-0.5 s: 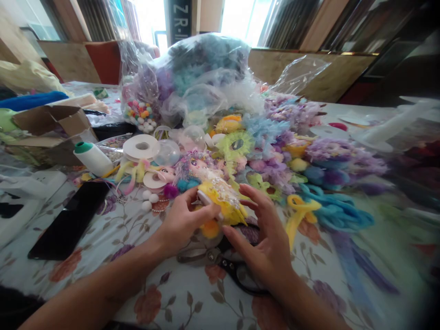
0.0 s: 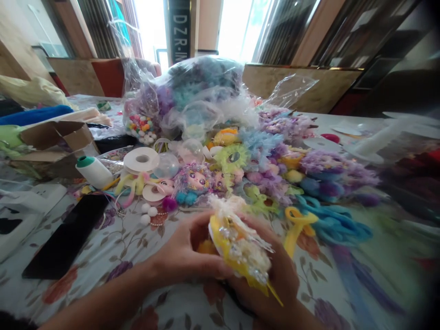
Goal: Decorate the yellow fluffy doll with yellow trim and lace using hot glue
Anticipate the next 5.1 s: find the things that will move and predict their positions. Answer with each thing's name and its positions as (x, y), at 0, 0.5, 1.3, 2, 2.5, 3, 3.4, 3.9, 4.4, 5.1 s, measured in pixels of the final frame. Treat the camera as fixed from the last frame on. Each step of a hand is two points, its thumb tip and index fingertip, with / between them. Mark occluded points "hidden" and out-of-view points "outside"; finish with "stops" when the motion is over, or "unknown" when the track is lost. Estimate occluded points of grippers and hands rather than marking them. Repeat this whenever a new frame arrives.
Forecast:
yellow fluffy doll: (237, 247) (236, 220) (252, 207) (196, 197) (201, 201) (199, 201) (211, 215) (212, 226) (203, 225) (204, 209)
yellow trim strip: (298, 226) (298, 226) (298, 226) (298, 226) (293, 231) (306, 230) (273, 226) (255, 201) (266, 215) (272, 232)
left hand: (235, 271)/(237, 224) (201, 195)/(195, 215) (235, 249)/(232, 240) (193, 192)/(192, 182) (196, 195)/(201, 186) (194, 195)/(198, 185) (207, 202)/(222, 201) (206, 216)/(213, 211) (197, 202)/(210, 205) (202, 200)/(206, 194)
right hand: (225, 262)/(244, 220) (244, 216)/(233, 216) (261, 209)/(244, 204) (291, 240)/(285, 236) (297, 249)/(282, 244) (307, 227)/(310, 243) (277, 226)/(270, 235) (253, 191)/(258, 183) (295, 202)/(297, 197) (314, 251)/(322, 233)

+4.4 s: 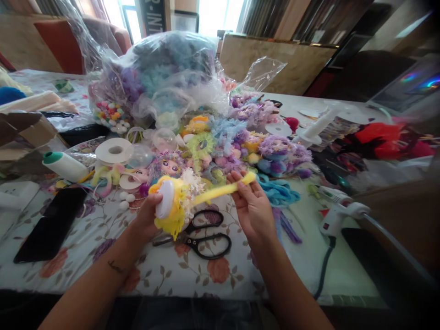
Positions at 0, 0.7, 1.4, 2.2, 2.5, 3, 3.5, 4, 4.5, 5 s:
yellow fluffy doll: (173, 204) (175, 191) (171, 192) (178, 196) (184, 205) (181, 201) (191, 209) (197, 208) (211, 189) (196, 202)
yellow trim strip: (221, 191) (227, 203) (226, 201) (226, 192) (232, 205) (239, 219) (263, 220) stops
black-handled scissors: (197, 237) (197, 237) (228, 219) (246, 195) stops
left hand: (167, 186)/(180, 187) (173, 184)/(177, 178) (165, 183)/(175, 179) (173, 187)/(185, 188) (183, 197)/(189, 199) (181, 196)/(185, 195) (192, 208)/(192, 201) (198, 203)/(192, 192) (198, 199)/(199, 200) (198, 204)/(195, 191)
right hand: (239, 180)/(244, 175) (251, 213)/(259, 200) (236, 222)/(231, 214) (206, 206)/(198, 199) (253, 200)/(243, 192) (275, 217)/(267, 216) (230, 213)/(226, 190) (202, 207)/(204, 189) (212, 194)/(218, 183) (197, 208)/(202, 192)

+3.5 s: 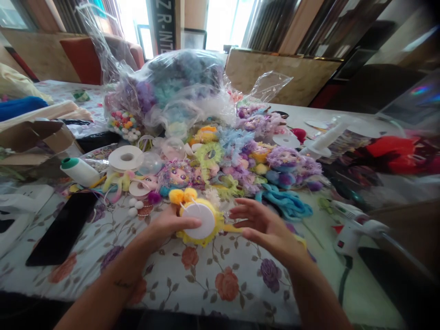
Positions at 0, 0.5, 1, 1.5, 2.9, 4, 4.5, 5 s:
yellow fluffy doll: (199, 220) (206, 220) (220, 201) (205, 214) (206, 212) stops
open cardboard box: (37, 151) (37, 151) (37, 151) (37, 151) (37, 151) (47, 138) (78, 130) (91, 130)
left hand: (201, 219)/(201, 212) (207, 215)/(200, 202) (208, 211)/(207, 210) (207, 215)/(203, 201) (178, 189)/(174, 180) (76, 141)/(75, 141) (105, 131)/(104, 131) (115, 132)/(114, 131)
right hand: (240, 227)/(235, 202) (212, 218)/(212, 200) (221, 205)/(227, 193) (206, 219)/(210, 202) (208, 211)/(214, 200) (223, 210)/(225, 198) (223, 208)/(222, 198) (221, 208)/(220, 199)

